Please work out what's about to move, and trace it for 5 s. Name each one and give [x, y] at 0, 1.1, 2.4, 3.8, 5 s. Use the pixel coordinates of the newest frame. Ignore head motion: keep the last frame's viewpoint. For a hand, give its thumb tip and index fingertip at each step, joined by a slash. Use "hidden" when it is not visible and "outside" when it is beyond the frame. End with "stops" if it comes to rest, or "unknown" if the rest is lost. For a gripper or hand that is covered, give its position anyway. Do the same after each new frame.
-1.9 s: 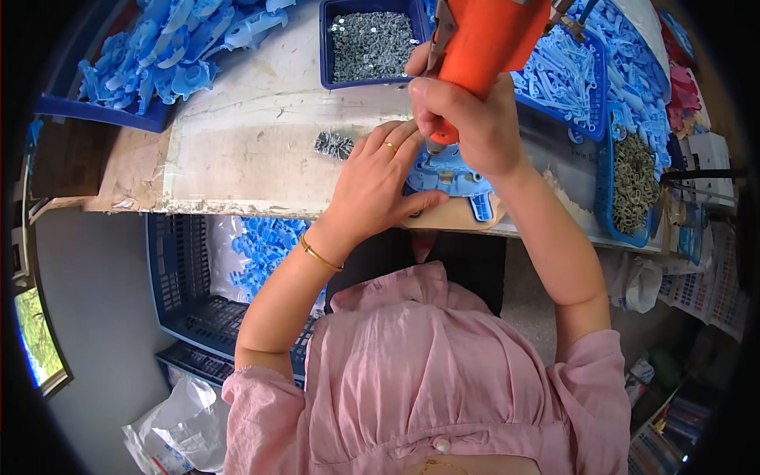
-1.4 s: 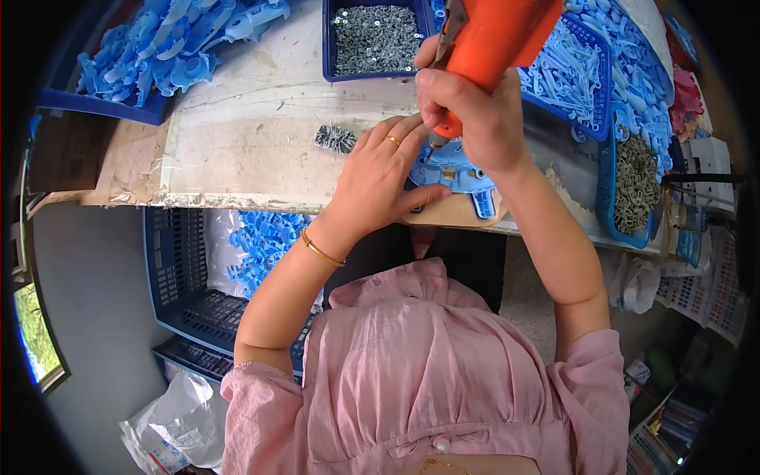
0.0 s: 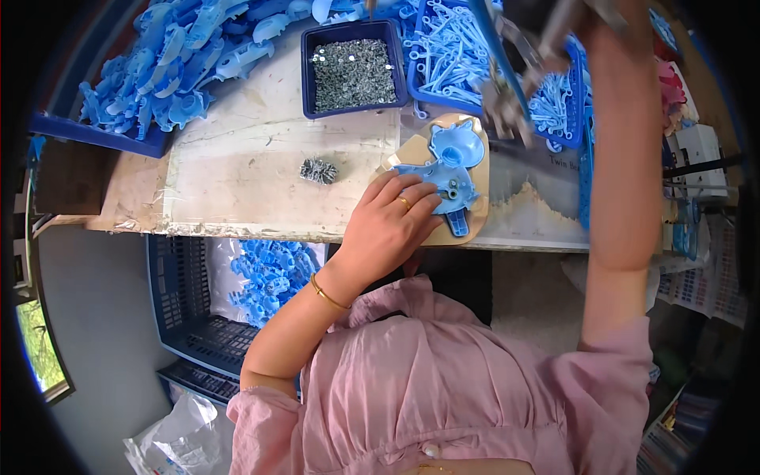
black pneumatic screwdriver with hoses: [534, 30] [607, 14] hidden hidden hidden
blue plastic toy leg: hidden hidden [499, 209] [400, 198] hidden
left hand: [434, 220]/[437, 196] [427, 220]/[428, 210] [485, 226]/[492, 203] [401, 241]/[403, 206] [402, 216]/[429, 188]

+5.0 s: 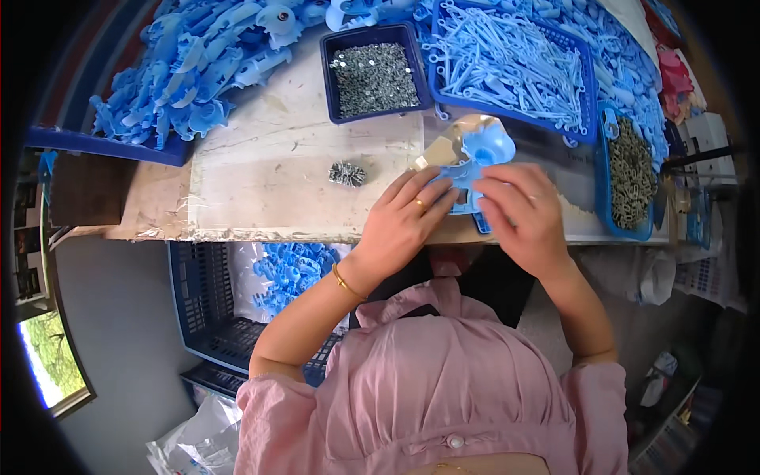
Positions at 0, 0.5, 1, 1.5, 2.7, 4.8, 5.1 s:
blue animal-shaped toy shell: [470, 170] [457, 181] [468, 185] [467, 184] [472, 176] [458, 187] [458, 189]
thin blue plastic link rod: hidden hidden hidden [516, 85] [486, 207] [448, 189] [450, 191]
left hand: [431, 216]/[457, 189] [424, 221]/[418, 166] [444, 216]/[448, 171] [444, 217]/[447, 186] [487, 205]/[496, 207] [438, 201]/[433, 168] [434, 199]/[432, 172]
right hand: [493, 197]/[488, 178] [475, 226]/[448, 207] [496, 173]/[490, 157] [512, 88]/[514, 76] [622, 168]/[623, 166] [483, 192]/[480, 174] [480, 189]/[479, 174]

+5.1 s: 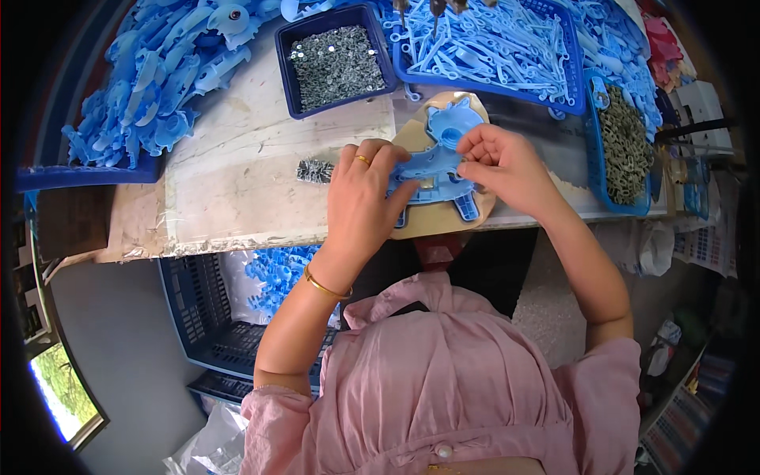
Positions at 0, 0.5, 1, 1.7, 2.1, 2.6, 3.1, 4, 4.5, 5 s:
orange electric screwdriver: outside outside outside outside outside [420, 2] [420, 46] [427, 56] outside outside
black pneumatic screwdriver with hoses: outside outside outside outside outside outside outside outside outside [542, 13]
blue animal-shaped toy shell: [435, 172] [436, 169] [442, 173] [435, 170] [435, 170] [435, 170] [426, 178] [416, 180] [428, 170] [442, 161]
left hand: [410, 185]/[404, 156] [409, 184]/[404, 174] [404, 164]/[394, 156] [342, 88]/[329, 90] [386, 120]/[368, 111] [423, 157]/[407, 146] [422, 203]/[395, 140] [419, 198]/[394, 146] [406, 203]/[376, 146] [445, 211]/[449, 181]
right hand: [460, 170]/[458, 153] [459, 179]/[454, 167] [363, 42]/[367, 2] unknown

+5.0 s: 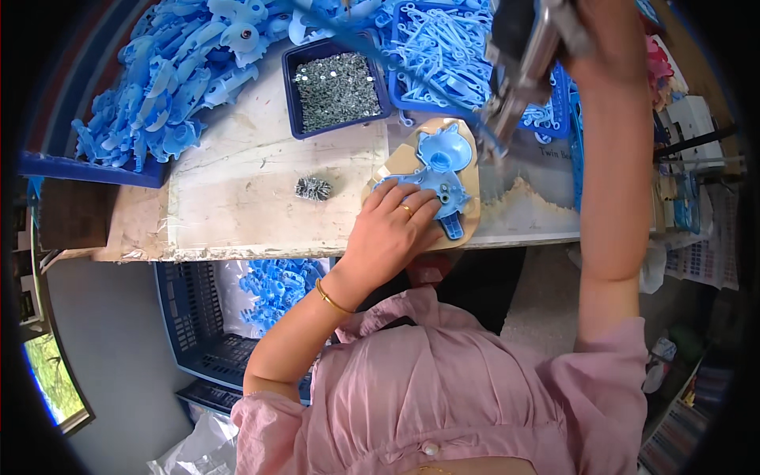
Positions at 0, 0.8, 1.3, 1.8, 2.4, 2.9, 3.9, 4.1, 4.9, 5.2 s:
black pneumatic screwdriver with hoses: [532, 42] [512, 22] outside stops
blue animal-shaped toy shell: [432, 184] [420, 188] [278, 320] hidden hidden hidden hidden hidden hidden hidden
blue plastic toy leg: hidden hidden hidden hidden [453, 217] [430, 221] [424, 226] [417, 227] [407, 224] [421, 224]
blue plastic toy leg: hidden hidden hidden hidden hidden hidden hidden [576, 50] [591, 61] hidden
left hand: [434, 232]/[438, 203] [431, 227]/[430, 212] [262, 349]/[252, 315] [348, 281]/[354, 236] [453, 233]/[465, 202] [430, 235]/[439, 209] [426, 239]/[433, 216] [420, 241]/[428, 217] [411, 236]/[416, 213] [425, 237]/[431, 211]

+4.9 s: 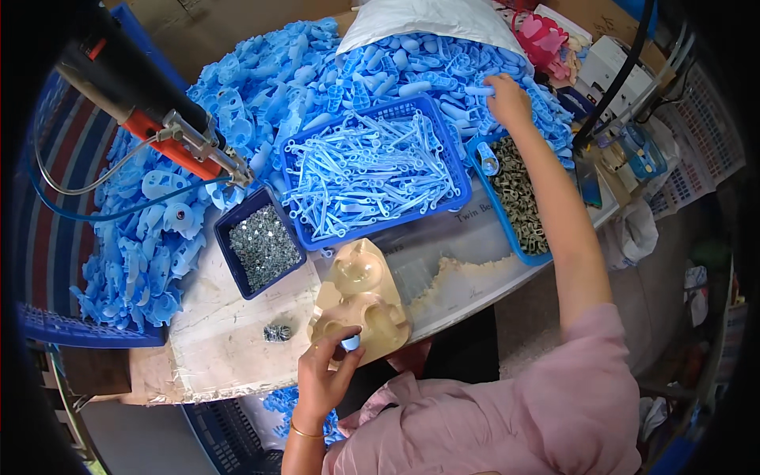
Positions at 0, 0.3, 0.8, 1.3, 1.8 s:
right hand: [487, 96]/[484, 84] [432, 83]/[423, 76] [454, 97]/[444, 88] [475, 86]/[471, 67] [514, 95]/[513, 79]

